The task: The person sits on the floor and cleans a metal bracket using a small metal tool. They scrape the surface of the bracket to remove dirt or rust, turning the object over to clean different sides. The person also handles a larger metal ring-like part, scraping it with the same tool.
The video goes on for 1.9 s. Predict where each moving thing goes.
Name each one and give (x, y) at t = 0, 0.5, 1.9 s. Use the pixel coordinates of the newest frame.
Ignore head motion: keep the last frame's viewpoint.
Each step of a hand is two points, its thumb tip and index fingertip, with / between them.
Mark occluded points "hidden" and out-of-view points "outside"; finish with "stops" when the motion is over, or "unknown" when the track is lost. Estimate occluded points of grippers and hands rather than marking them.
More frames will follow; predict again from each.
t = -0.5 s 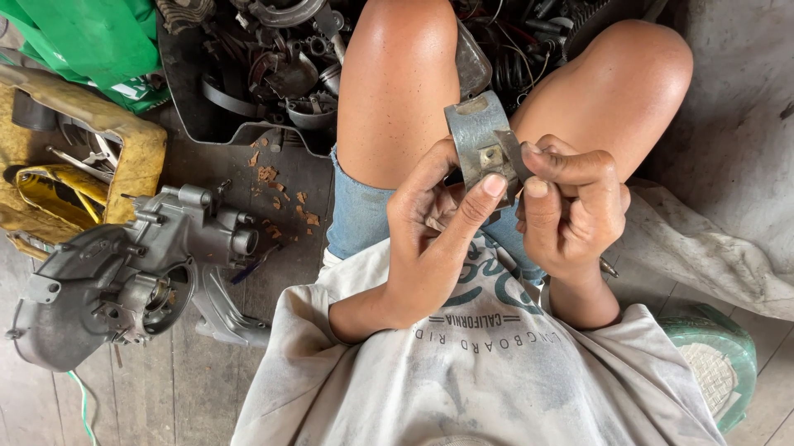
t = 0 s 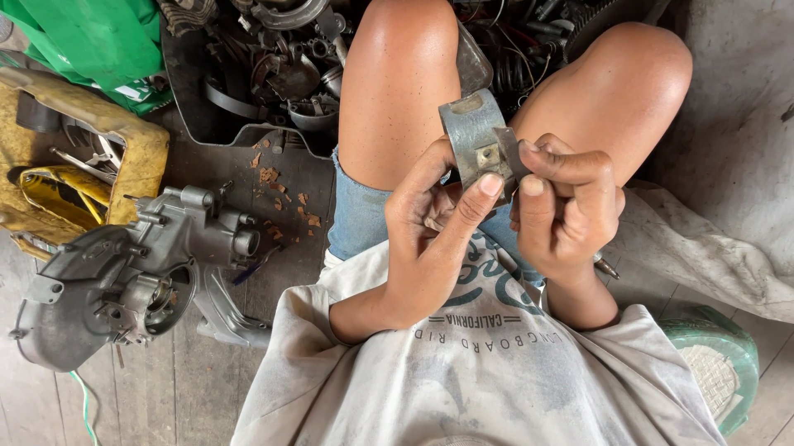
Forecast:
left hand: (494, 187)/(494, 153) (491, 185)/(490, 166) (492, 193)/(492, 173)
right hand: (530, 168)/(532, 159) (519, 160)/(519, 169) (540, 175)/(546, 160)

